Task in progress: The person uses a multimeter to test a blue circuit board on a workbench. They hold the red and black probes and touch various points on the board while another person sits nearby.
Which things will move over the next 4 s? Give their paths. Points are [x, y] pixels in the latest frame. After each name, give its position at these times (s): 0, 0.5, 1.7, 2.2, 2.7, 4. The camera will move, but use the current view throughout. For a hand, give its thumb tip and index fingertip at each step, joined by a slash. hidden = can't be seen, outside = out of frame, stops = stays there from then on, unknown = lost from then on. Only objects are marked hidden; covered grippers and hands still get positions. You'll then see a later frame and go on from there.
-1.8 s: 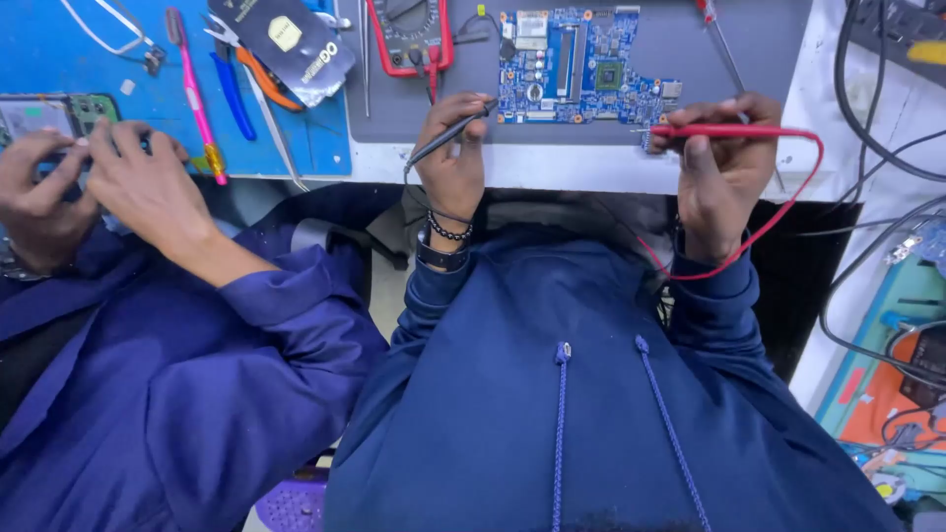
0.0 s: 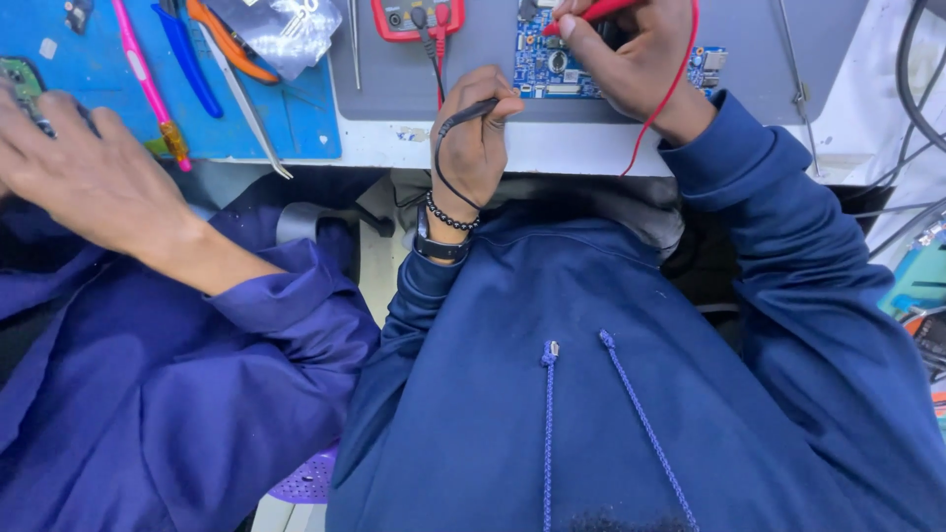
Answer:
red multimeter probe: [594, 10] [597, 16] [599, 21] [598, 21] [599, 14] [740, 48]
right hand: [564, 17]/[568, 19] [565, 22]/[570, 29] [563, 27]/[564, 30] [557, 26]/[567, 27] [554, 20]/[565, 15] [698, 35]/[713, 32]

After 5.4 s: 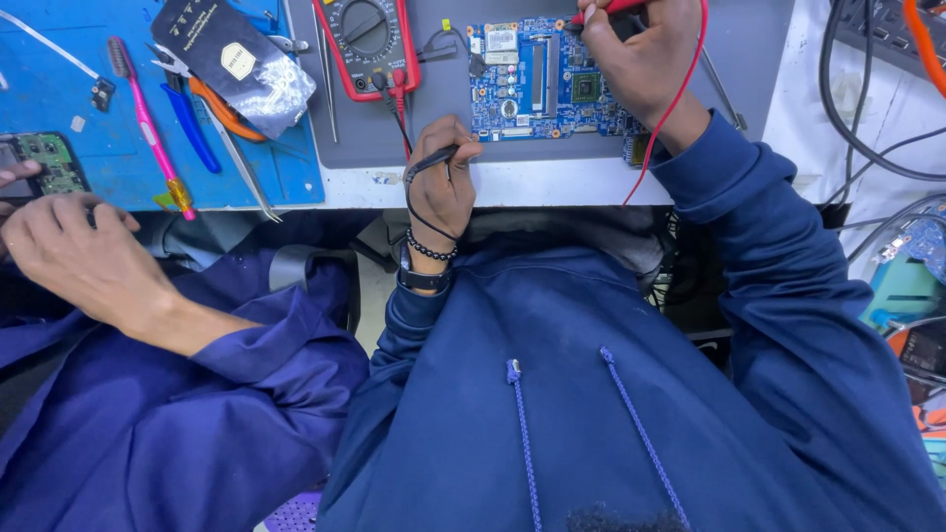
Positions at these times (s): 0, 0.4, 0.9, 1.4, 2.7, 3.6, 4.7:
red multimeter probe: [615, 6] [622, 6] outside outside outside [708, 123] [707, 110]
black multimeter probe: [436, 157] [437, 157] [437, 147] [418, 113] [423, 121] [427, 154] [433, 159]
left hand: [468, 142]/[467, 141] [469, 144]/[471, 142] [461, 142]/[469, 139] [448, 112]/[451, 114] [455, 116]/[444, 125] [463, 145]/[459, 136] [469, 145]/[460, 141]
right hand: [592, 0]/outside [589, 3]/[593, 3] [585, 0]/outside outside outside [677, 107]/[692, 109] [677, 92]/[688, 94]

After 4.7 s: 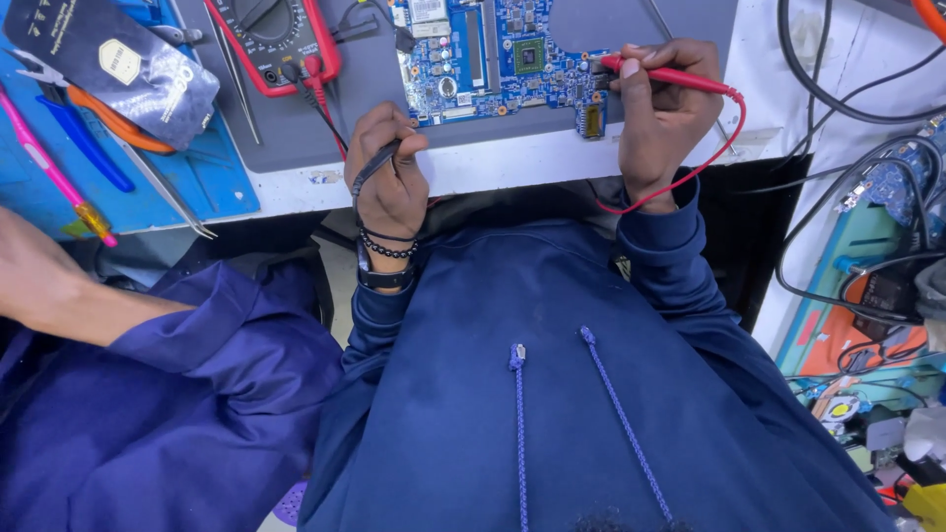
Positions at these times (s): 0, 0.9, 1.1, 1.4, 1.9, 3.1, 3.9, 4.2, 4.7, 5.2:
red multimeter probe: [668, 75] [664, 81] [625, 70] [563, 38] [571, 50] [568, 61] [569, 63] [569, 64] [586, 59] outside
left hand: [416, 138]/[407, 133] [416, 141]/[413, 137] [415, 141]/[409, 126] [393, 147]/[380, 152] [405, 134]/[387, 146] [409, 135]/[388, 143] [406, 135]/[389, 147] [410, 135]/[388, 140] [411, 144]/[414, 129] [413, 125]/[409, 140]
right hand: [635, 58]/[647, 59] [629, 66]/[649, 66] [566, 67]/[609, 54] [521, 35]/[537, 32] [531, 41]/[551, 36] [525, 55]/[545, 46] [524, 54]/[544, 45] [522, 56]/[544, 45] [551, 49]/[563, 43] [498, 12]/outside

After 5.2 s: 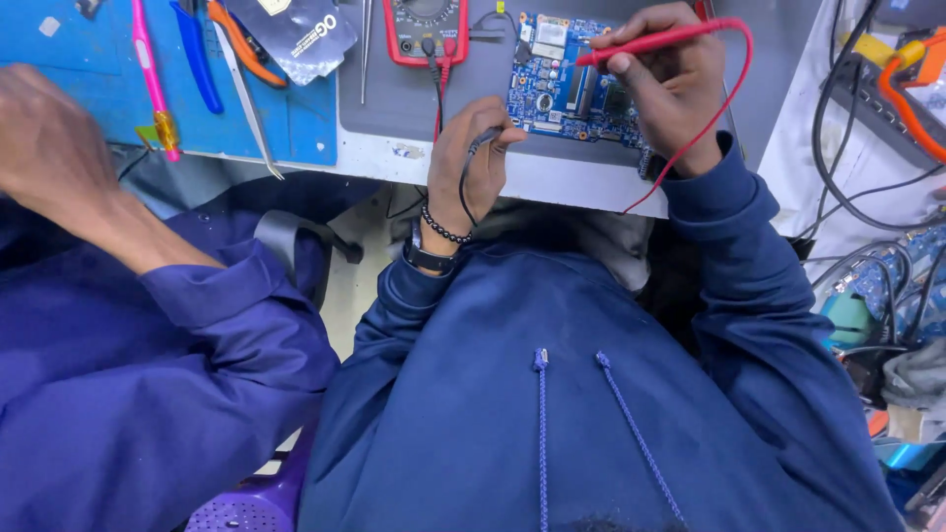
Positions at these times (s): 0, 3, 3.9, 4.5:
red multimeter probe: [646, 43] [599, 72] [670, 188] [640, 164]
left hand: [517, 122]/[504, 135] [531, 126]/[519, 122] [509, 137]/[498, 132] [514, 137]/[502, 125]
right hand: [613, 50]/[625, 34] [599, 19]/[600, 73] [629, 186]/[651, 179] [604, 149]/[614, 150]

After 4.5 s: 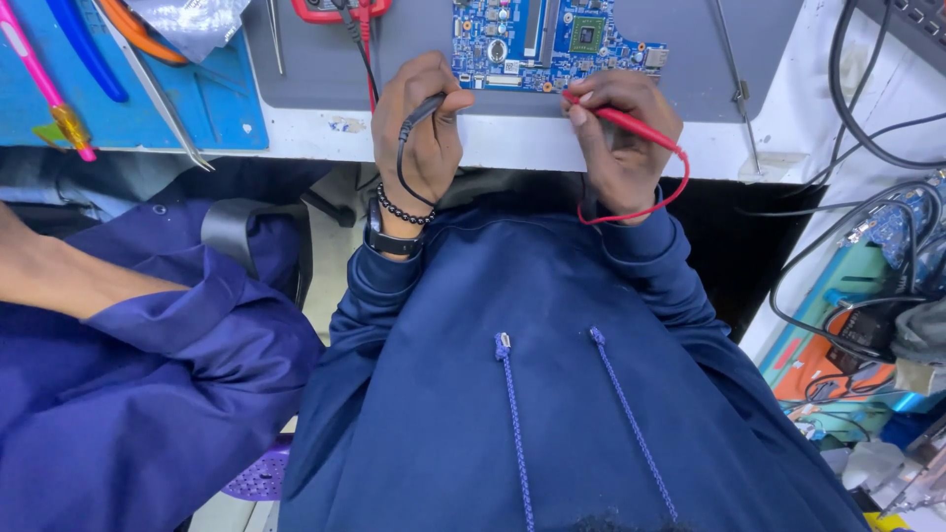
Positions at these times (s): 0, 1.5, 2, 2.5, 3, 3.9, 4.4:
red multimeter probe: [621, 120] [607, 145] [727, 141] [669, 147] [621, 117] [651, 107] [660, 95]
right hand: [577, 103]/[590, 103] [583, 119]/[596, 125] [749, 126]/[733, 115] [650, 105]/[659, 114] [582, 86]/[598, 92] [710, 118]/[663, 56] [745, 126]/[742, 9]

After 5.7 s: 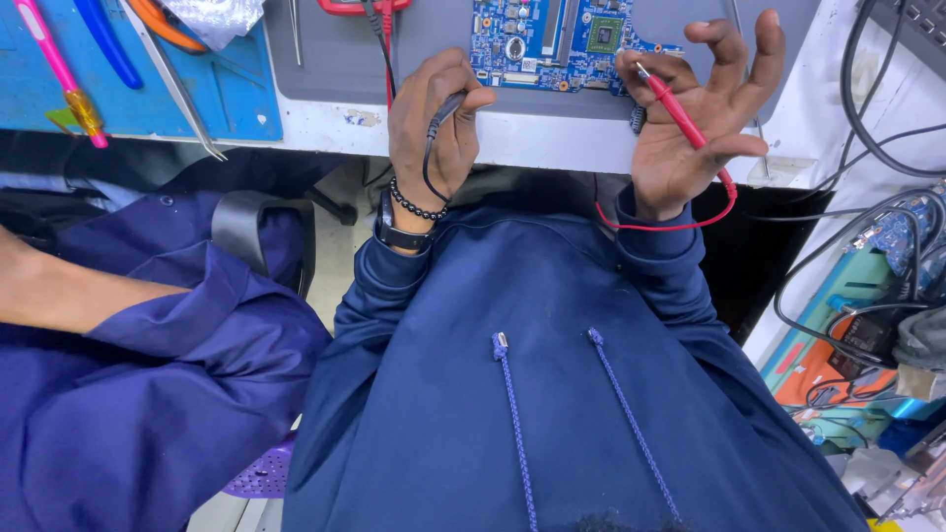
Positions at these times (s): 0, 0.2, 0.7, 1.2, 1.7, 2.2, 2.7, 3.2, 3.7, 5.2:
red multimeter probe: [676, 112] [664, 124] [646, 128] [693, 118] [726, 104] [716, 83] [706, 92] [686, 88] [645, 105] [605, 127]
right hand: [759, 156]/[767, 25] [737, 174]/[753, 33] [717, 169]/[734, 32] [778, 159]/[794, 23] [820, 126]/outside [799, 86]/outside [802, 108]/outside [776, 98]/[732, 20] [734, 138]/[654, 19] [648, 161]/[557, 98]

